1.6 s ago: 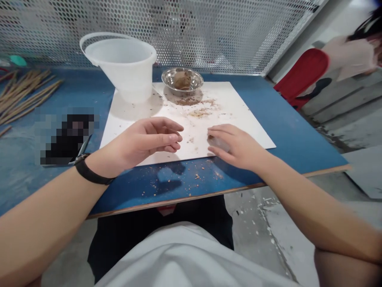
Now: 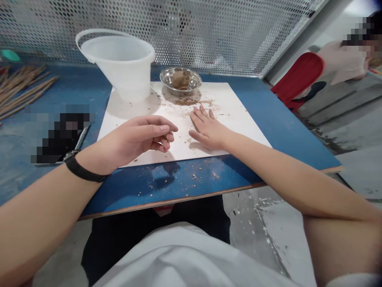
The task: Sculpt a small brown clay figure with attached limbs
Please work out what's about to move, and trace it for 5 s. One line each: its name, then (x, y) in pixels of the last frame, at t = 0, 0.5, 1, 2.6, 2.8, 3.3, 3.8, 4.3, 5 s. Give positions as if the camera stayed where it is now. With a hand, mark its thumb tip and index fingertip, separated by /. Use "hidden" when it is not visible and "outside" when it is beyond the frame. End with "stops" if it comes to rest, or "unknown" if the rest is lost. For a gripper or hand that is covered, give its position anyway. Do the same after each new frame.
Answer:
small rolled brown clay piece: hidden hidden hidden (213, 132) (213, 132) (213, 132) (213, 132) (211, 132) (171, 126)
left hand: (176, 132)/(176, 132) (174, 126)/(172, 129) (169, 124)/(168, 127) (167, 123)/(165, 126) (166, 122)/(165, 126) (166, 124)/(166, 127) (150, 96)/(149, 110) (161, 113)/(160, 120) (177, 130)/(174, 129)
right hand: (183, 134)/(189, 114) (186, 138)/(189, 115) (184, 115)/(189, 102) unknown

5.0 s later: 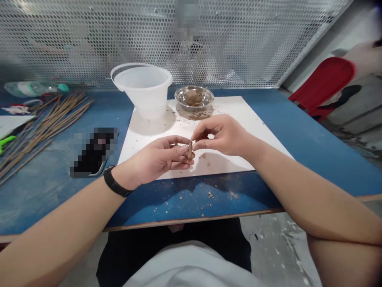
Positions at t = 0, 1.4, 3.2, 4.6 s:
small rolled brown clay piece: (190, 149) hidden (162, 166) (162, 166)
thin wire-like cutting stick: hidden hidden (181, 156) (167, 161)
left hand: (193, 149)/(189, 146) (169, 162)/(161, 158) unknown
right hand: (189, 151)/(192, 145) (218, 134)/(215, 136) (204, 146)/(200, 151) (183, 161)/(176, 165)

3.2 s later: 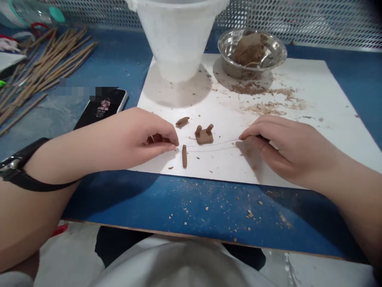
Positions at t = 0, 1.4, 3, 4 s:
thin wire-like cutting stick: (209, 143) (190, 149) (192, 146) (193, 159)
right hand: (251, 137)/(241, 143) (217, 155)/(202, 156) (220, 153)/(203, 149) (226, 162)/(207, 166)

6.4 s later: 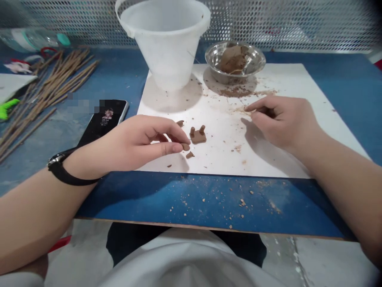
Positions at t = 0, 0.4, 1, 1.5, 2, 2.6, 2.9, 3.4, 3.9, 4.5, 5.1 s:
small rolled brown clay piece: (186, 147) (181, 135) (190, 144) (193, 143) (194, 156) (193, 153) (194, 150) (195, 150) (196, 148) (195, 152) (196, 151)
thin wire-like cutting stick: (239, 110) (245, 114) (248, 118) stops
left hand: (184, 148)/(188, 149) (189, 135)/(183, 135) (196, 154)/(193, 143) (196, 150)/(193, 144) (200, 162)/(194, 159) (198, 162)/(193, 156) (198, 157)/(194, 155) (202, 157)/(193, 157) (205, 158)/(195, 156) (202, 160)/(198, 154) (200, 161)/(192, 153)
right hand: (256, 116)/(246, 115) (259, 122)/(255, 126) (183, 159)/(189, 155) (193, 150)/(191, 153) (187, 165)/(197, 153) (192, 158)/(191, 150) (195, 153)/(193, 151) (195, 153)/(195, 150) (196, 151)/(196, 150) (193, 146)/(195, 146) (200, 157)/(197, 159)

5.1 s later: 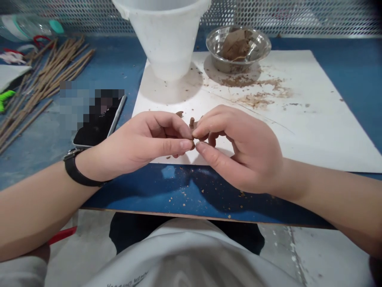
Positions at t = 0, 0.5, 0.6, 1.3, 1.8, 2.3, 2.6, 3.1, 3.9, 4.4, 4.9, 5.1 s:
small rolled brown clay piece: (194, 141) (192, 146) (194, 137) (192, 132) (194, 133) (192, 134) (193, 135) (193, 136) (196, 132) (195, 129) stops
left hand: (198, 150)/(191, 142) (197, 154)/(194, 132) (196, 150)/(193, 131) (200, 143)/(186, 133) (199, 144)/(188, 135) (196, 140)/(189, 134) (194, 143)/(191, 136) (194, 143)/(191, 136) (193, 140)/(192, 132) (190, 138)/(189, 137) (189, 141)/(190, 140) (188, 141)/(190, 140)
right hand: (199, 147)/(195, 149) (193, 152)/(186, 153) (196, 144)/(188, 144) (193, 141)/(187, 138) (193, 140)/(190, 141) (191, 144)/(189, 140) (194, 141)/(189, 143) (192, 144)/(190, 144) (195, 139)/(196, 139) (200, 134)/(195, 133) stops

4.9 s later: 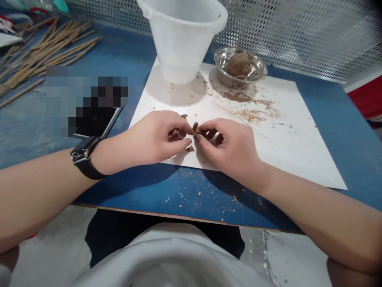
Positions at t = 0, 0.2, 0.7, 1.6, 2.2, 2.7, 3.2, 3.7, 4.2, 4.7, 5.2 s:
left hand: (191, 143)/(191, 143) (191, 143)/(191, 143) (192, 143)/(189, 143) (190, 141)/(188, 142) (192, 140)/(193, 141) (195, 139)/(190, 141) stops
right hand: (200, 136)/(196, 136) (200, 136)/(196, 137) (199, 136)/(197, 135) (198, 136)/(195, 135) (201, 135)/(197, 135) (203, 137)/(194, 135) (211, 135)/(203, 139) (204, 143)/(198, 147) (205, 142)/(199, 149) (205, 146)/(199, 148) (205, 147)/(202, 150)

